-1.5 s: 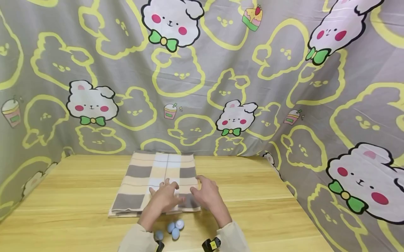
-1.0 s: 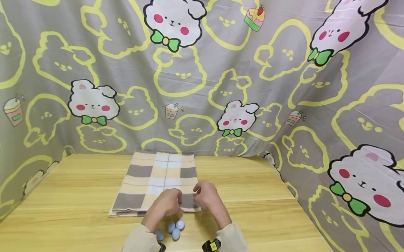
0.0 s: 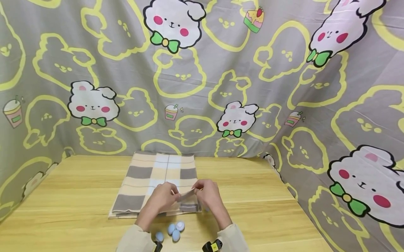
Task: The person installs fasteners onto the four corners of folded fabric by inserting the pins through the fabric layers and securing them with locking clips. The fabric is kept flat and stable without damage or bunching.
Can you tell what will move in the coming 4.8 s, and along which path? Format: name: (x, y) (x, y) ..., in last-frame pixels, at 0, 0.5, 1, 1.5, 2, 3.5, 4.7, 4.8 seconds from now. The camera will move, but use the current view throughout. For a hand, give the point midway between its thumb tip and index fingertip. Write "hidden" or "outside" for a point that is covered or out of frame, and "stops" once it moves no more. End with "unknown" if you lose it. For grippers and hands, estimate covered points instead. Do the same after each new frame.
small blue fastener pin: hidden hidden hidden (214, 204) (213, 204) (193, 193) stops
left hand: (179, 199) (190, 195) (187, 194) (181, 189) (181, 189) (183, 187) (186, 190) (186, 190)
right hand: (194, 192) (193, 192) (196, 188) (212, 190) (214, 204) (192, 193) (189, 195) (189, 195)

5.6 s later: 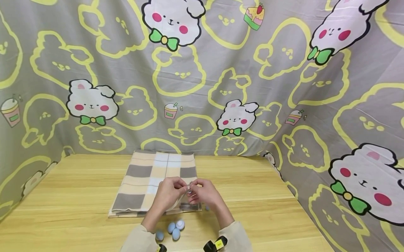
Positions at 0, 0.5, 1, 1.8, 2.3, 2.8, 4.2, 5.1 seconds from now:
blue oval locking clip: (180, 225) (180, 225) (180, 225) (180, 225) (180, 225) (180, 225) (180, 203) (182, 182)
left hand: (187, 190) (188, 191) (187, 191) (187, 190) (188, 192) (181, 195) (180, 205) (182, 181)

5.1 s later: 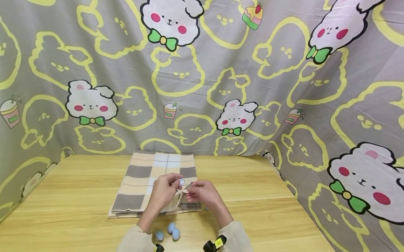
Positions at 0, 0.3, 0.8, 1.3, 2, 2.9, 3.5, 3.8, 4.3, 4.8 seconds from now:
blue oval locking clip: (181, 183) (183, 183) (184, 182) (187, 183) (188, 184) (188, 186) (188, 187) (188, 186) (186, 186) (169, 175)
left hand: (181, 181) (183, 182) (183, 181) (187, 183) (186, 182) (186, 184) (188, 196) (186, 196) (186, 193) (167, 182)

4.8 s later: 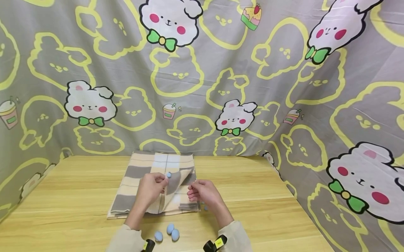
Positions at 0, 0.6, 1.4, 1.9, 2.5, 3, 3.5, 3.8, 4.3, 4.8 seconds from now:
blue oval locking clip: (168, 175) (141, 178) (140, 182) stops
left hand: (167, 183) (140, 186) (144, 184) (177, 201) (178, 208) (175, 200) (178, 199) (183, 196) (183, 192) (179, 190)
right hand: (189, 188) (189, 188) (190, 189) (190, 189) (190, 190) (187, 192) (189, 191) (188, 191) (190, 188) (205, 196)

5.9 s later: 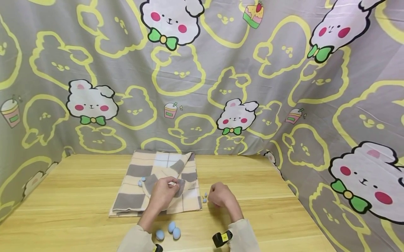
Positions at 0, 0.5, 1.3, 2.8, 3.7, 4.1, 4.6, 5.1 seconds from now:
small blue fastener pin: (200, 199) (192, 192) (190, 191) (190, 191) (189, 194) (188, 194) hidden hidden
left hand: (179, 186) (182, 187) (183, 189) (187, 192) stops
right hand: (211, 201) (191, 196) (189, 194) (189, 194) (187, 192) stops

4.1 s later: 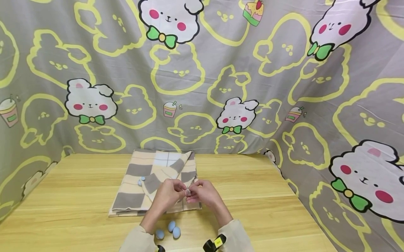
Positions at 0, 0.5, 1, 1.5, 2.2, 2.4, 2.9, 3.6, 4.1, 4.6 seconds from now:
blue oval locking clip: (160, 234) (160, 234) (160, 234) (160, 234) (159, 233) (157, 230) (165, 210) (177, 184) (180, 180) (183, 179)
left hand: (187, 194) (187, 193) (186, 193) (174, 209) (157, 235) (156, 232) (168, 210) (178, 187) (181, 180) (183, 178)

